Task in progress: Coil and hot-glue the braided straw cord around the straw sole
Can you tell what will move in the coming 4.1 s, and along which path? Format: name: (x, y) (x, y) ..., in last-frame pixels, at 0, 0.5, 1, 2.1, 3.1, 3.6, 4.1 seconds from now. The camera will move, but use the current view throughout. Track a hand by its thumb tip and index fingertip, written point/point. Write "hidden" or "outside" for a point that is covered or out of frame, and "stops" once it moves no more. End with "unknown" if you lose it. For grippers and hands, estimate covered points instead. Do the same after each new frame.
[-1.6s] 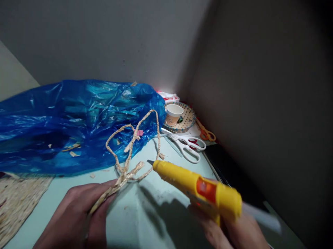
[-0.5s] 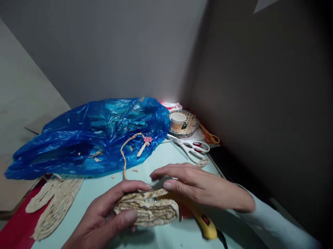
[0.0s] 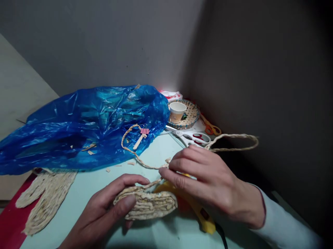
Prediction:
coiled straw sole: (147, 204) (145, 198) (140, 200) (141, 192) (141, 201) (144, 197) (140, 205)
braided straw cord: (219, 138) (225, 155) (222, 166) (205, 174) (208, 168) (205, 175) (133, 166)
left hand: (140, 190)/(145, 184) (135, 187)/(140, 185) (135, 187)/(141, 188) (137, 181)/(141, 181) (143, 190)/(139, 192) (153, 195)/(149, 189) (114, 164)/(108, 159)
right hand: (175, 181)/(160, 177) (177, 191)/(166, 193) (168, 199)/(150, 191) (153, 202)/(148, 184) (157, 205)/(154, 184) (162, 189)/(158, 187) (165, 210)/(157, 182)

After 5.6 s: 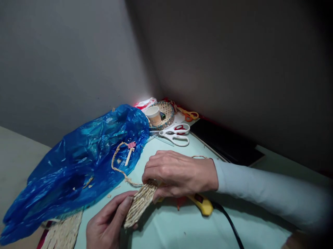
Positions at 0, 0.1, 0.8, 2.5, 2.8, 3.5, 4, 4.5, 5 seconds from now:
coiled straw sole: (139, 204) (136, 196) (140, 193) (132, 222) (136, 208) (142, 191) (143, 197) (129, 198) (138, 213)
braided straw cord: (126, 178) (118, 170) (140, 186) (175, 173) (182, 172) (202, 156) (202, 160) (168, 137) (176, 134)
left hand: (132, 194)/(133, 191) (120, 186)/(125, 176) (127, 189)/(134, 194) unknown
right hand: (153, 199)/(148, 188) (152, 191)/(149, 183) (137, 174)/(144, 181) (141, 217)/(137, 217) (145, 201)/(140, 205) (151, 184)/(148, 176) (153, 187)/(155, 191) (144, 178)/(154, 191) (136, 187)/(153, 211)

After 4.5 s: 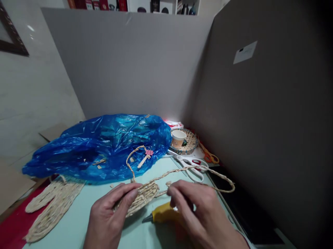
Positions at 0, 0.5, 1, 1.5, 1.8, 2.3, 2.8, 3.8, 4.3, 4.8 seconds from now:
coiled straw sole: (139, 198) (151, 215) (149, 235) (152, 246) (155, 241) (150, 234) (165, 192) (173, 172) (169, 175) (166, 183)
braided straw cord: (203, 167) (211, 169) (209, 172) (207, 170) (208, 169) (208, 171) (214, 158) (222, 162) (223, 164) (227, 167)
left hand: (135, 190)/(139, 186) (148, 207)/(158, 198) (151, 213)/(158, 223) (156, 215)/(159, 245) (158, 217)/(168, 229) (154, 206)/(163, 202) (118, 179)/(118, 175) (131, 193)/(134, 181) (125, 207)/(139, 192) outside
right hand: (169, 188)/(170, 205) (159, 192)/(163, 223) (153, 208)/(169, 235) (150, 217)/(170, 246) (156, 215)/(170, 237) (153, 211)/(164, 228) (173, 174)/(179, 190) (181, 164)/(175, 162) (179, 168)/(172, 165) (177, 173)/(170, 169)

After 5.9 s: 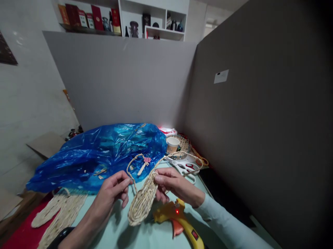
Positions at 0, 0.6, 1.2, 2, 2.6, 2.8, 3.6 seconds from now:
coiled straw sole: (143, 199) (142, 216) (145, 204) (150, 217) (151, 230) (153, 237) (134, 208)
braided straw cord: (187, 154) (188, 160) (188, 176) (191, 168) (171, 173) (165, 175) (135, 165)
left hand: (135, 177)/(131, 185) (141, 189)/(144, 190) (140, 204)/(149, 195) (145, 213)/(154, 204) (150, 223)/(158, 220) (153, 224)/(159, 227) (143, 195)/(141, 194)
right hand: (152, 177)/(152, 189) (149, 190)/(152, 205) (147, 196)/(152, 205) (157, 187)/(163, 197) (168, 158)/(165, 167) (159, 161)/(156, 170) (128, 166)/(129, 164)

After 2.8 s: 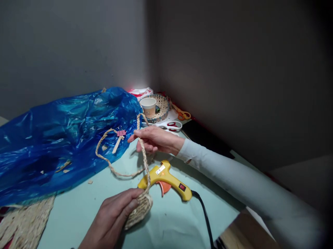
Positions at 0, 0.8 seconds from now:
coiled straw sole: (138, 210) (102, 200)
braided straw cord: (142, 144) (103, 146)
left hand: (136, 199)/(144, 197) (109, 182)/(112, 178)
right hand: (130, 131)/(129, 143) (92, 150)/(95, 147)

